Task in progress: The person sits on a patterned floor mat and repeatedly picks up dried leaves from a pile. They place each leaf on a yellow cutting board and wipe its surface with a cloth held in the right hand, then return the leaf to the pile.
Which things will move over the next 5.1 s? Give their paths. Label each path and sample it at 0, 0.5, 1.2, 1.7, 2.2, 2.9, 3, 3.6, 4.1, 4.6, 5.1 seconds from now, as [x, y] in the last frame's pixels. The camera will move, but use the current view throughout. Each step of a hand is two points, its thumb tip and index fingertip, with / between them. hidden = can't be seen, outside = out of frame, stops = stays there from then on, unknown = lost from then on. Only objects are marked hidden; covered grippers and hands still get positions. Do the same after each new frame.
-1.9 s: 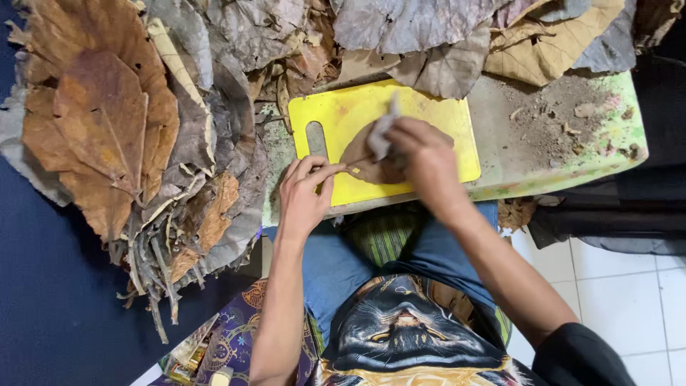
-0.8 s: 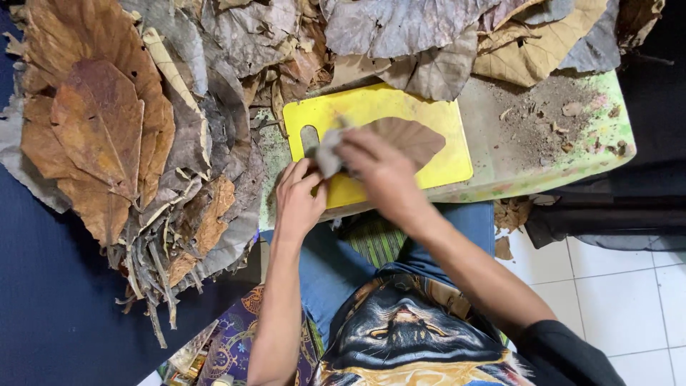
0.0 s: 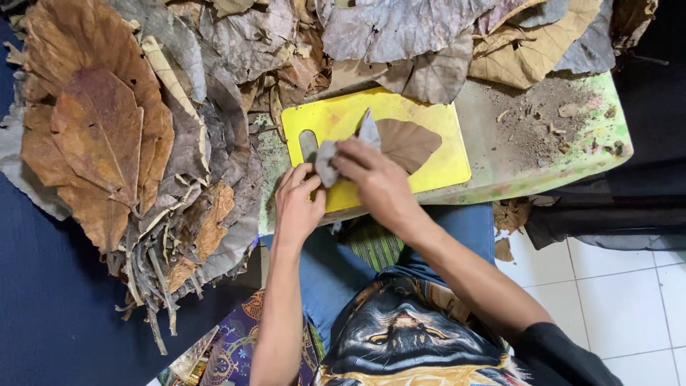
gray wiping cloth: [337, 157] [458, 121] [436, 119] [447, 117] [474, 110] [434, 125] [442, 123] [441, 115] [413, 130] [345, 163] [337, 165]
small oval brown dried leaf: [389, 148] [381, 147] [369, 146] [378, 140] [379, 142] [378, 142] [377, 144] [378, 144] [377, 144] [379, 142] [384, 142]
left hand: [321, 184]/[326, 184] [324, 178]/[334, 173] [322, 176]/[328, 170] [315, 167]/[324, 160] [326, 170]/[331, 166] [320, 172]/[328, 166] [320, 172]/[330, 167] [321, 171]/[330, 166] [322, 173]/[330, 167] stops
right hand: [356, 169]/[331, 160] [474, 142]/[458, 120] [442, 148]/[429, 120] [443, 147]/[432, 121] [481, 130]/[478, 107] [451, 144]/[438, 130] [443, 135]/[429, 115] [463, 140]/[447, 121] [422, 158]/[411, 144] [361, 178]/[348, 172] [345, 186]/[333, 178]

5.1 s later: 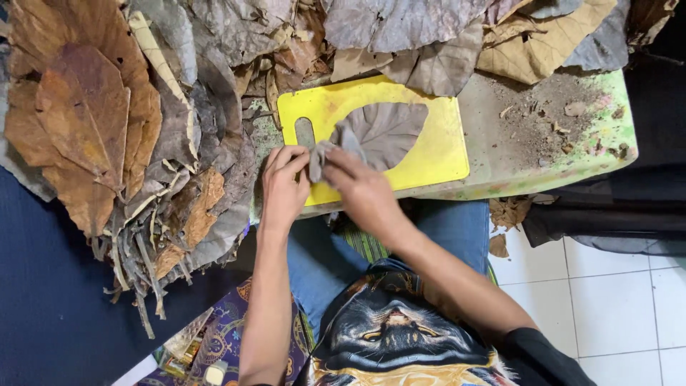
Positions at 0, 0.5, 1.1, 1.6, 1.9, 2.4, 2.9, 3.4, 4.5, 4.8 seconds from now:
gray wiping cloth: [327, 157] [380, 139] [422, 128] [429, 120] [319, 143] [346, 140] [381, 113] [426, 107] [441, 111] [436, 115]
small oval brown dried leaf: [377, 135] [369, 137] [372, 140] [371, 140] [380, 136] [381, 134] [370, 145] [369, 145] [361, 134] [200, 83]
left hand: [307, 164]/[315, 160] [314, 163]/[321, 160] [312, 165]/[322, 160] [314, 163]/[322, 160] [309, 166]/[315, 163] [310, 166]/[321, 162] [311, 166]/[320, 161] [308, 165]/[318, 162] [299, 149]/[307, 137] [175, 176]/[181, 156]
right hand: [335, 179]/[322, 170] [402, 156]/[379, 140] [424, 144]/[412, 133] [447, 144]/[435, 127] [337, 155]/[319, 151] [369, 155]/[350, 145] [407, 135]/[390, 120] [448, 138]/[431, 114] stops

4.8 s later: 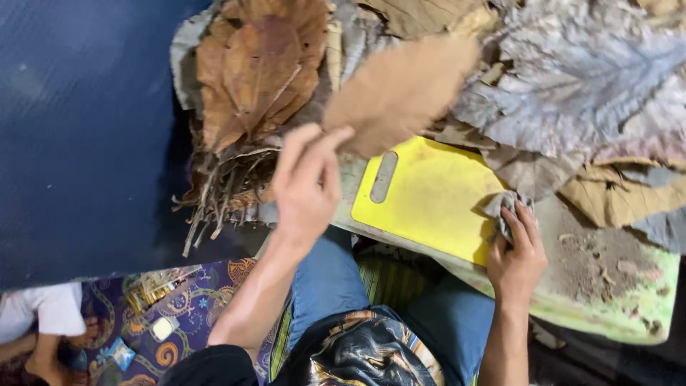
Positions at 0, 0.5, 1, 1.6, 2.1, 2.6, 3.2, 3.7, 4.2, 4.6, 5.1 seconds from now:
gray wiping cloth: [506, 211] [506, 210] [508, 207] [516, 209] [515, 210] [511, 212] [542, 239] [568, 262] [431, 238] [447, 229] [429, 227]
small oval brown dried leaf: [399, 94] [252, 66] [242, 79] stops
large tan and gray dried leaf with torn base: [423, 11] [423, 11] [423, 11] outside outside [496, 22] [494, 216] [470, 223] [470, 217] [480, 211] [487, 206]
left hand: [328, 143]/[351, 133] [280, 122]/[245, 96] [408, 94]/[400, 57] [406, 8]/outside outside unknown
right hand: [504, 234]/[500, 211] [506, 235]/[508, 209] [502, 234]/[507, 207] [510, 234]/[515, 211] [512, 236]/[518, 210] [506, 239]/[510, 215] [499, 267]/[500, 250] [564, 278]/[569, 256] [443, 265]/[432, 240] [458, 250]/[444, 230] [448, 256]/[437, 233]

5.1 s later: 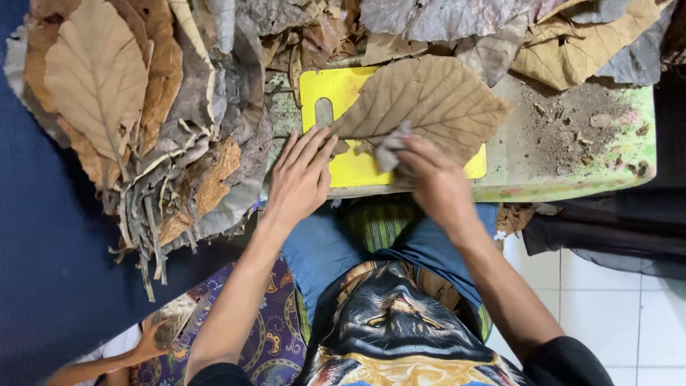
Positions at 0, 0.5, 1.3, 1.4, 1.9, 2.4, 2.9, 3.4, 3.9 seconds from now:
gray wiping cloth: [392, 150] [432, 131] [366, 160] [391, 155] [448, 129] [504, 118] [449, 138] [388, 160] [408, 139]
large tan and gray dried leaf with torn base: [420, 113] [417, 124] [423, 125] [420, 124] [415, 127] [417, 130] [415, 121] [423, 128] [424, 128]
right hand: [421, 172]/[401, 153] [440, 159]/[432, 136] [387, 174]/[379, 163] [409, 178]/[399, 163] [463, 149]/[454, 132] [498, 142]/[497, 128] [456, 166]/[450, 149] [416, 179]/[397, 168] [431, 162]/[421, 149]

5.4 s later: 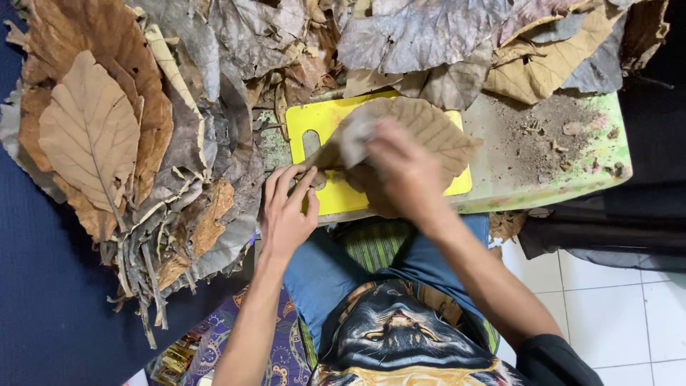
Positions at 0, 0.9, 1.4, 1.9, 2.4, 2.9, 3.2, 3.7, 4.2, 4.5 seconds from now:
gray wiping cloth: [357, 139] [321, 156] [409, 120] [442, 122] [372, 143] [458, 131] [464, 131] [511, 193] [519, 132] [432, 140]
large tan and gray dried leaf with torn base: [402, 145] [400, 153] [390, 156] [392, 159] [397, 158] [392, 159] [392, 159] [479, 109] [409, 139] [394, 144]
left hand: [310, 187]/[316, 169] [310, 187]/[315, 175] [310, 188]/[319, 172] [311, 188]/[319, 173] [310, 187]/[318, 171] [306, 184]/[314, 166] [298, 176]/[312, 164] [305, 155]/[321, 148] [317, 160]/[319, 146] [301, 176]/[311, 168]
right hand: [380, 149]/[367, 142] [341, 170]/[330, 163] [424, 143]/[411, 133] [454, 141]/[444, 128] [389, 153]/[376, 144] [463, 157]/[452, 136] [476, 151]/[466, 131] [476, 143]/[480, 132] [522, 142]/[534, 126] [447, 149]/[432, 139]

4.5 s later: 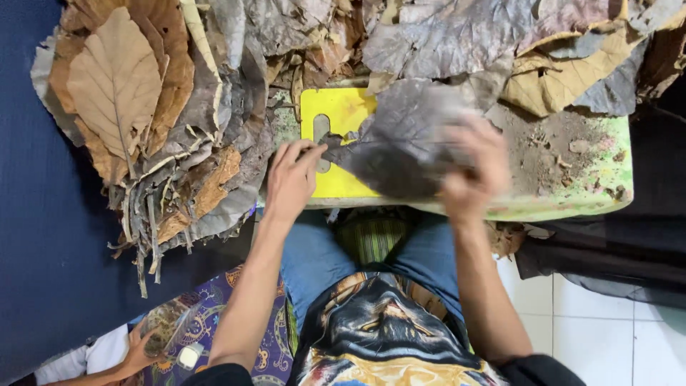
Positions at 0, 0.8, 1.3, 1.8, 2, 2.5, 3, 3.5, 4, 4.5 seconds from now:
gray wiping cloth: [450, 134] [395, 136] [447, 148] [352, 156] [438, 159] [333, 154] [343, 144] [413, 136] [427, 148] [372, 145]
large tan and gray dried leaf with torn base: [409, 137] [419, 134] [413, 139] [425, 136] [414, 140] [425, 139] [431, 138] [416, 138] [419, 140] [428, 138]
right hand: [462, 146]/[451, 133] [421, 166]/[403, 143] [465, 172]/[449, 154] [369, 181]/[356, 169] [448, 186]/[438, 166] [354, 173]/[342, 163] [371, 166]/[353, 153] [425, 167]/[416, 146] [438, 177]/[425, 153] [386, 182]/[370, 159]

